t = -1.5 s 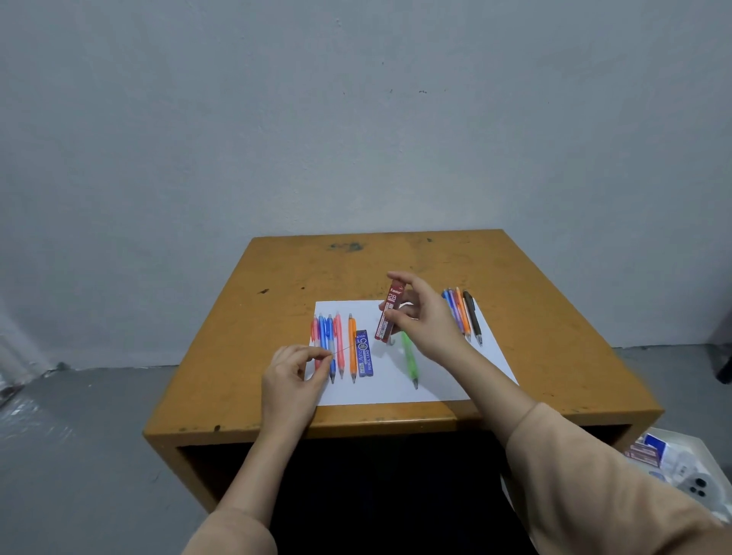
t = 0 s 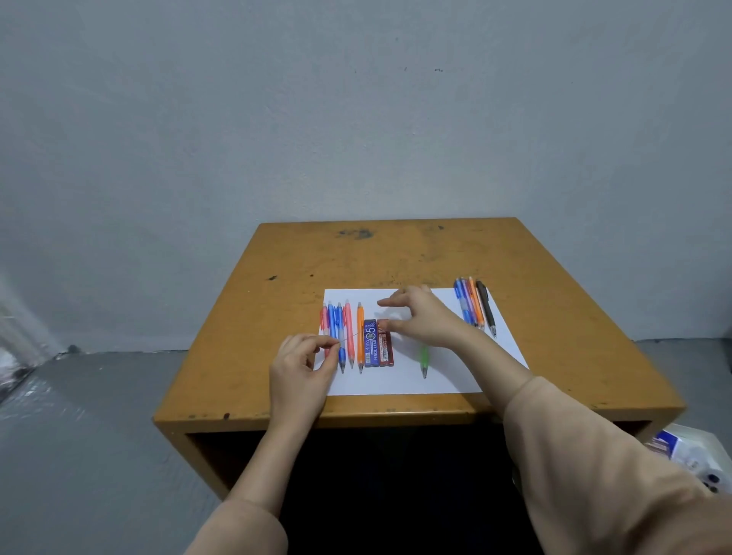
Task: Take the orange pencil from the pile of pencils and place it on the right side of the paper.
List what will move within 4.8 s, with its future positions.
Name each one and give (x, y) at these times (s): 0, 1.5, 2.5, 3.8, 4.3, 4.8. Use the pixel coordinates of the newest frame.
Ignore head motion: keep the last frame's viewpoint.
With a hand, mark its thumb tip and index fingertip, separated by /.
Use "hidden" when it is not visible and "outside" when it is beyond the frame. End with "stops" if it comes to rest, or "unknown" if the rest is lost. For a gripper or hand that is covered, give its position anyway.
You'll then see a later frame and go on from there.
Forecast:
green mechanical pencil: (424, 346) (411, 316) (427, 339) (417, 341) (409, 351) (413, 350)
left hand: (335, 349)/(335, 344) (333, 347)/(335, 341) (333, 349)/(336, 341) (339, 350)/(339, 341) (339, 347)/(339, 334) (348, 343)/(345, 329)
right hand: (378, 319)/(378, 296) (405, 312)/(397, 296) (392, 337)/(377, 325) (382, 340)/(364, 330) (373, 349)/(358, 327) (377, 348)/(369, 332)

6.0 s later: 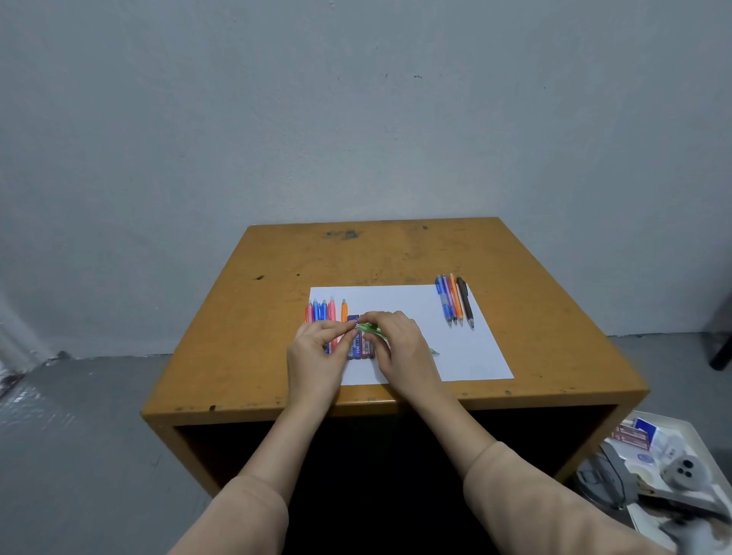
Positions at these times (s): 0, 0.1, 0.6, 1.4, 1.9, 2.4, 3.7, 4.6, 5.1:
green mechanical pencil: (396, 339) (396, 340) (393, 324) (347, 325) (337, 329) (336, 327) (342, 330) stops
small white pencil eraser: hidden hidden hidden hidden (389, 322) (387, 324) (376, 300) stops
left hand: (353, 330)/(349, 316) (352, 330)/(348, 316) (334, 331)/(326, 319) (342, 340)/(331, 326) (336, 342)/(328, 329) stops
right hand: (366, 334)/(362, 317) (367, 333)/(363, 317) (370, 318)/(370, 306) (357, 301)/(365, 289) (387, 297)/(384, 285) (385, 320)/(389, 316) (383, 301)/(380, 297) (381, 307)/(380, 306) (377, 306)/(377, 304)

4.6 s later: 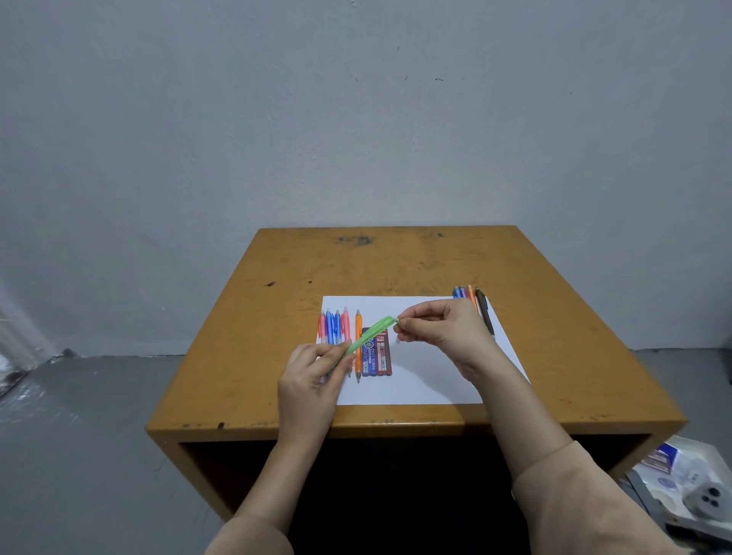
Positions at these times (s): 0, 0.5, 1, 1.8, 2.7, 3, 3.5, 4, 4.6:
small clear pencil cap: (398, 340) (398, 340) (398, 340) (398, 340) (398, 340) (397, 338) (397, 314) stops
right hand: (401, 323)/(400, 322) (397, 322)/(397, 320) (403, 317)/(398, 315) (390, 330)/(392, 313) (404, 331)/(403, 317) (397, 335)/(393, 326) (402, 311)/(398, 301) (401, 309)/(396, 300) (397, 314)/(393, 305)

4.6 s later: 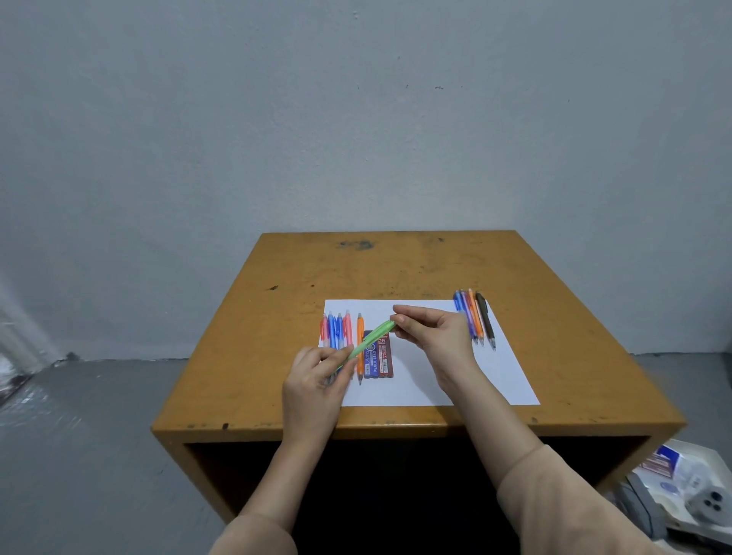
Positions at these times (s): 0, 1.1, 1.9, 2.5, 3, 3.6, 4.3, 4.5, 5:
green mechanical pencil: (360, 348) (375, 343) (422, 329) (420, 334) (421, 337) (424, 333) (424, 322) (420, 321) (451, 304)
small clear pencil cap: (396, 318) (415, 318) hidden hidden hidden (458, 300) (445, 277) (443, 276) (449, 267)
left hand: (355, 366)/(347, 346) (361, 362)/(356, 341) (345, 341)/(387, 357) (342, 344)/(383, 365) (344, 345)/(382, 363) (385, 362)/(392, 358) (407, 360)/(403, 341) (403, 360)/(397, 341) (325, 341)/(315, 329)
right hand: (398, 316)/(394, 308) (414, 310)/(399, 313) (454, 297)/(449, 312) (452, 305)/(449, 319) (452, 310)/(449, 322) (454, 289)/(446, 308) (425, 292)/(454, 269) (422, 292)/(440, 269) (439, 276)/(445, 262)

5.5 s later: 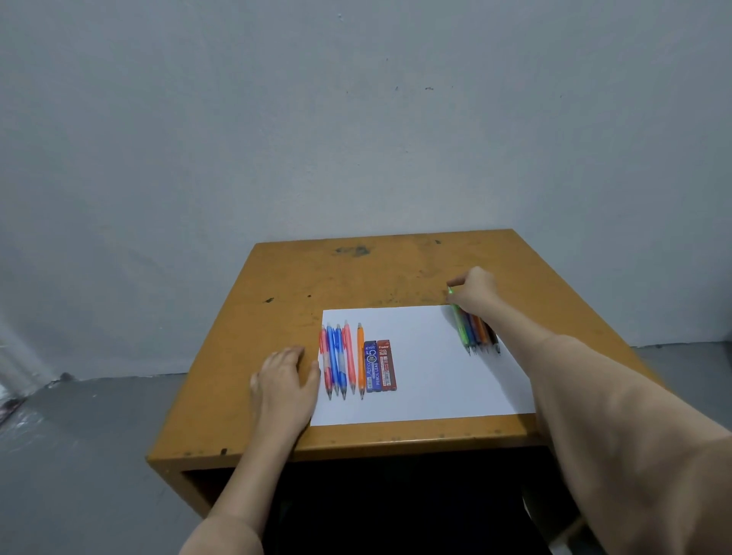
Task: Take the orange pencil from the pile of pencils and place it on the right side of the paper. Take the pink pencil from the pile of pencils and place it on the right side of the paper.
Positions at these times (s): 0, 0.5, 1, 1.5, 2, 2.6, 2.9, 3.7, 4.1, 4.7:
orange mechanical pencil: (361, 360) (361, 360) (361, 360) (361, 360) (359, 361) (362, 355) (373, 361) (395, 356) (386, 354) (387, 354)
left hand: (316, 355)/(299, 341) (320, 357)/(294, 340) (319, 358)/(297, 340) (319, 357)/(298, 338) (321, 357)/(297, 338) (320, 357)/(298, 339) (316, 356)/(298, 341) (382, 381)/(372, 360) (369, 378)/(359, 360) (369, 377)/(355, 358)
right hand: (446, 294)/(449, 286) (449, 299)/(452, 292) (391, 295)/(391, 287) (348, 343)/(360, 315) (349, 345)/(359, 322) (350, 320)/(356, 305) (366, 321)/(371, 302) (408, 323)/(422, 305) (419, 317)/(419, 307) (425, 326)/(422, 319)

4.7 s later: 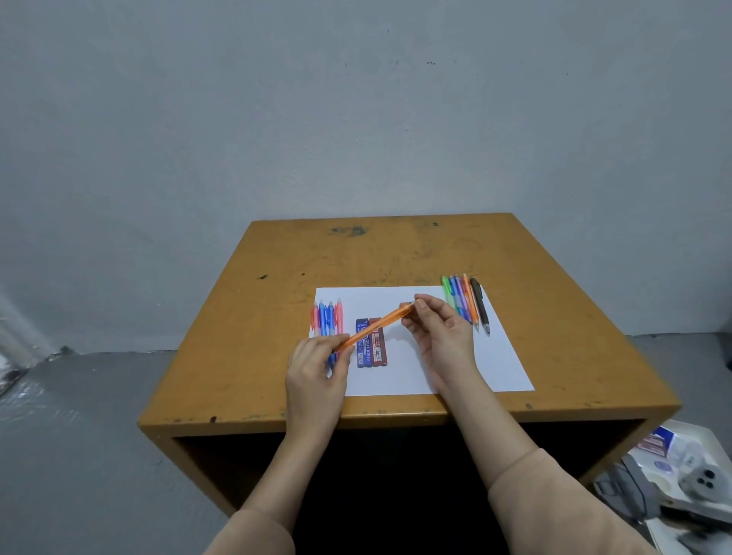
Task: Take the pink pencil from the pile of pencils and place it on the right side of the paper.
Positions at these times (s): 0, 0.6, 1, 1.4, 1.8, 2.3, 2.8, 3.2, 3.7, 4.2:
orange mechanical pencil: (374, 327) (363, 323) (357, 319) (358, 323) (358, 323) (360, 324) (363, 328) (365, 328) (358, 323) (357, 322)
small clear pencil cap: (415, 302) (410, 287) (401, 303) (393, 319) stops
small white pencil eraser: hidden (401, 291) (392, 285) (396, 289) (395, 290) (400, 293) (405, 301) (408, 302) (409, 310) (402, 321)
left hand: (357, 352)/(345, 334) (350, 348)/(336, 333) (346, 347)/(331, 332) (346, 347)/(333, 334) (344, 347)/(332, 333) (345, 349)/(331, 333) (347, 350)/(333, 335) (348, 350)/(337, 335) (342, 347)/(328, 333) (341, 348)/(330, 333)
right hand: (416, 304)/(413, 297) (417, 282)/(413, 277) (404, 298)/(400, 298) (398, 312)/(394, 310) (400, 317)/(392, 310) (408, 302)/(405, 294) (405, 300)/(402, 297) (410, 297)/(407, 295) (415, 304)/(409, 305) (405, 312)/(405, 314)

